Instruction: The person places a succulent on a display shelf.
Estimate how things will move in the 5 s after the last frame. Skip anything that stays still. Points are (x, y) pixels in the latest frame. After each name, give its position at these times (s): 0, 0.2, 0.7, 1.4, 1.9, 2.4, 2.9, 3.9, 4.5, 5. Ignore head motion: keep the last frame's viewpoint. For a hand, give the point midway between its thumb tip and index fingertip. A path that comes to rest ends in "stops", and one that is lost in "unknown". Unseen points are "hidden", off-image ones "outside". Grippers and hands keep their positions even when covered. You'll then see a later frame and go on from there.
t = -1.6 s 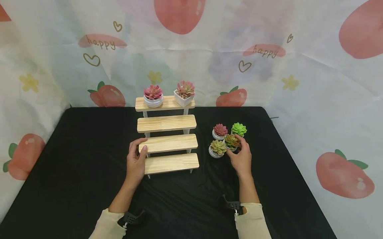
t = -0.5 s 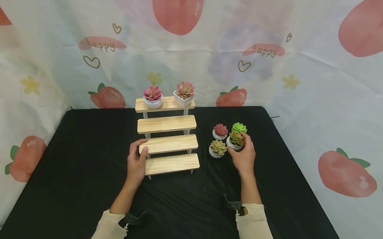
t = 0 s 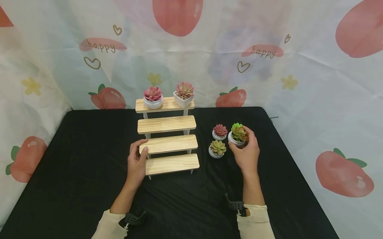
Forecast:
orange-tipped green succulent in round white pot: (238, 136) (238, 135) (233, 132) (222, 129) (215, 126) (210, 125) (206, 123) (196, 121) (189, 120) (182, 121)
right hand: (243, 134) (243, 133) (238, 129) (228, 127) (221, 125) (215, 125) (211, 124) (202, 122) (194, 121) (189, 121)

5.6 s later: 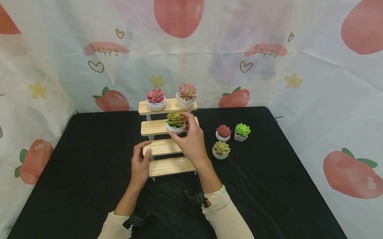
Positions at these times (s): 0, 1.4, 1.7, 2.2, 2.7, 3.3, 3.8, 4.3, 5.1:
orange-tipped green succulent in round white pot: (176, 123) (162, 121) (160, 122) (160, 122) (158, 122) stops
right hand: (182, 122) (168, 122) (166, 122) (166, 123) (164, 123) (163, 123) (163, 122) (167, 122) (194, 129)

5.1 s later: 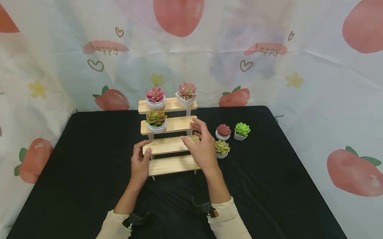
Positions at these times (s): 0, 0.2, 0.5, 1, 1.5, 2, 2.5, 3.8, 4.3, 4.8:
pale green succulent in round white pot: (222, 149) (222, 149) (222, 149) (222, 149) (222, 149) (222, 149) (221, 149) (223, 148) (225, 144) (223, 140)
right hand: (194, 128) (197, 130) (198, 132) (214, 133) (226, 141) (225, 146) (226, 149) (227, 148) (228, 144) (227, 140)

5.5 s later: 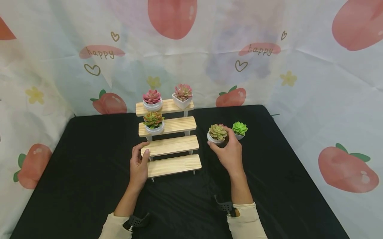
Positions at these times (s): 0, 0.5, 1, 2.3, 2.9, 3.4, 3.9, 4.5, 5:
pale green succulent in round white pot: (217, 134) (213, 132) (210, 128) (197, 123) (191, 122) (189, 121) (187, 121) stops
right hand: (222, 135) (218, 132) (215, 129) (202, 123) (196, 122) stops

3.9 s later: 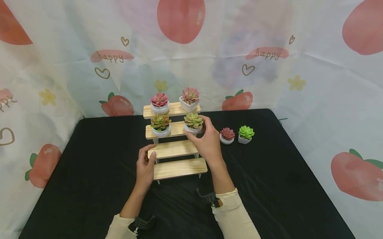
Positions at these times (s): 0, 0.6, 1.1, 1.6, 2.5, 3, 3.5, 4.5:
right hand: (198, 124) (198, 123) (201, 124) (217, 124) (237, 135) (237, 138) (234, 135) (232, 135)

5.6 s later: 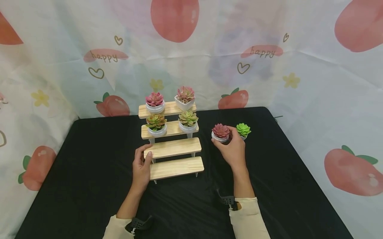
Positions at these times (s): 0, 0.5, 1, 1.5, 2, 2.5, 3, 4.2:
dark red succulent in round white pot: (220, 133) (215, 136) (207, 139) (203, 141) (197, 143) (194, 143) (189, 144) (173, 146)
right hand: (226, 133) (220, 136) (212, 140) (207, 142) (202, 144) (198, 144) (194, 145) (179, 148)

